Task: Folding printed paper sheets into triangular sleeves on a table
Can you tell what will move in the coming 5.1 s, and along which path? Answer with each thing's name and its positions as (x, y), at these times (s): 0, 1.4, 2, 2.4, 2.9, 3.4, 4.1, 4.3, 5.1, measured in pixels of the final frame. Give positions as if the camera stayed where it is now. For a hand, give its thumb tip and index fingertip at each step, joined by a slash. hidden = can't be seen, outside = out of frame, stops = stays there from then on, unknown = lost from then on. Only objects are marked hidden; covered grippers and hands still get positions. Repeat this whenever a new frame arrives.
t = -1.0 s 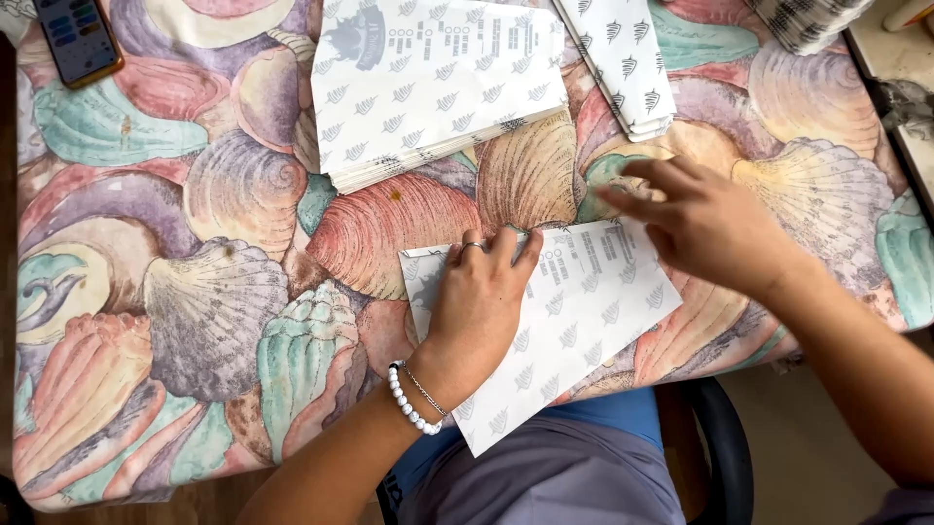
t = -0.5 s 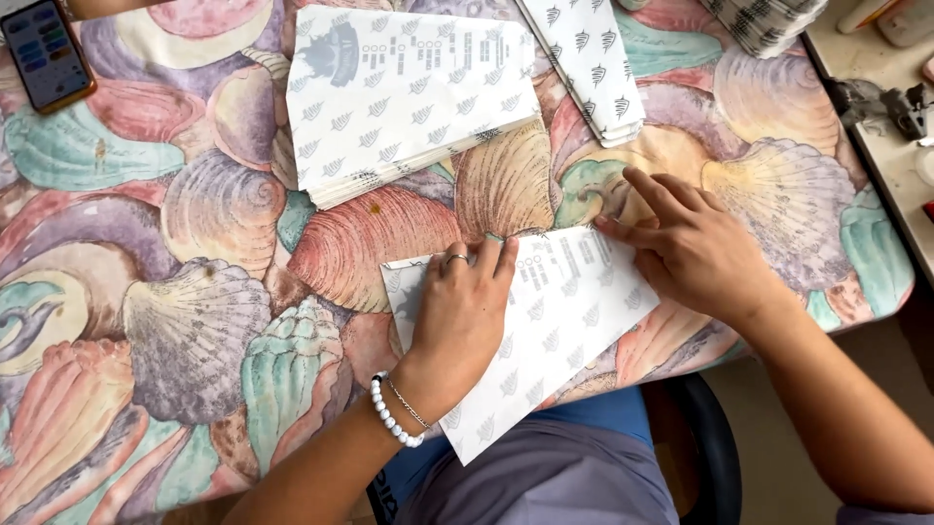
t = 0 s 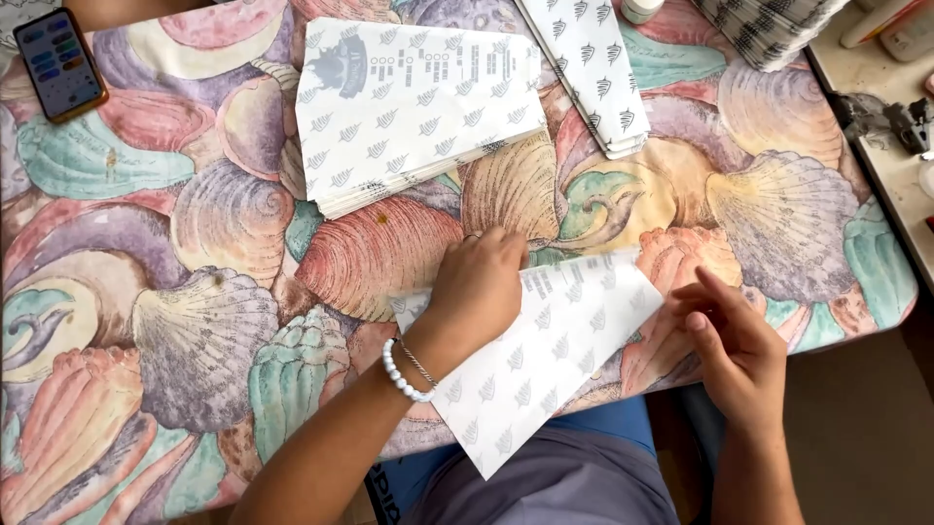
white leaf-printed paper sheet: (528, 343) (549, 292) (552, 253) (572, 262) (558, 263) (576, 273) (578, 278) (574, 280) (568, 281)
left hand: (500, 269)/(519, 268) (427, 273)/(431, 257) (417, 261)/(420, 246) (440, 331)/(452, 318) (418, 322)/(434, 315) (456, 364)/(469, 355) (457, 361)/(467, 359) (464, 360)/(466, 358) (460, 363)/(460, 363)
right hand: (694, 319)/(700, 270) (513, 256)/(483, 191) (495, 380)/(475, 346) (498, 375)/(486, 340) (498, 352)/(486, 334) (500, 368)/(503, 358) (532, 345)/(521, 345) (534, 336)/(526, 345) (561, 318)/(556, 322)

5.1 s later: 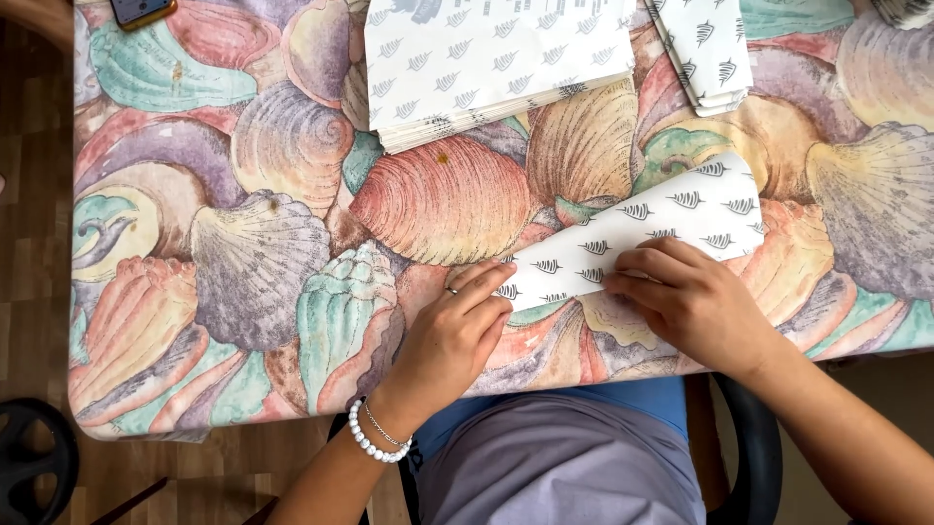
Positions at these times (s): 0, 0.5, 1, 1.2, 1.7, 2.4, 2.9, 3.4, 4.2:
right hand: (621, 279)/(614, 283) (639, 280)/(623, 283) (685, 276)/(662, 263) (717, 270)/(697, 253) (715, 274)/(704, 255) (562, 273)/(546, 220) (667, 248)/(661, 200) (700, 273)/(680, 262) (679, 268)/(660, 202)

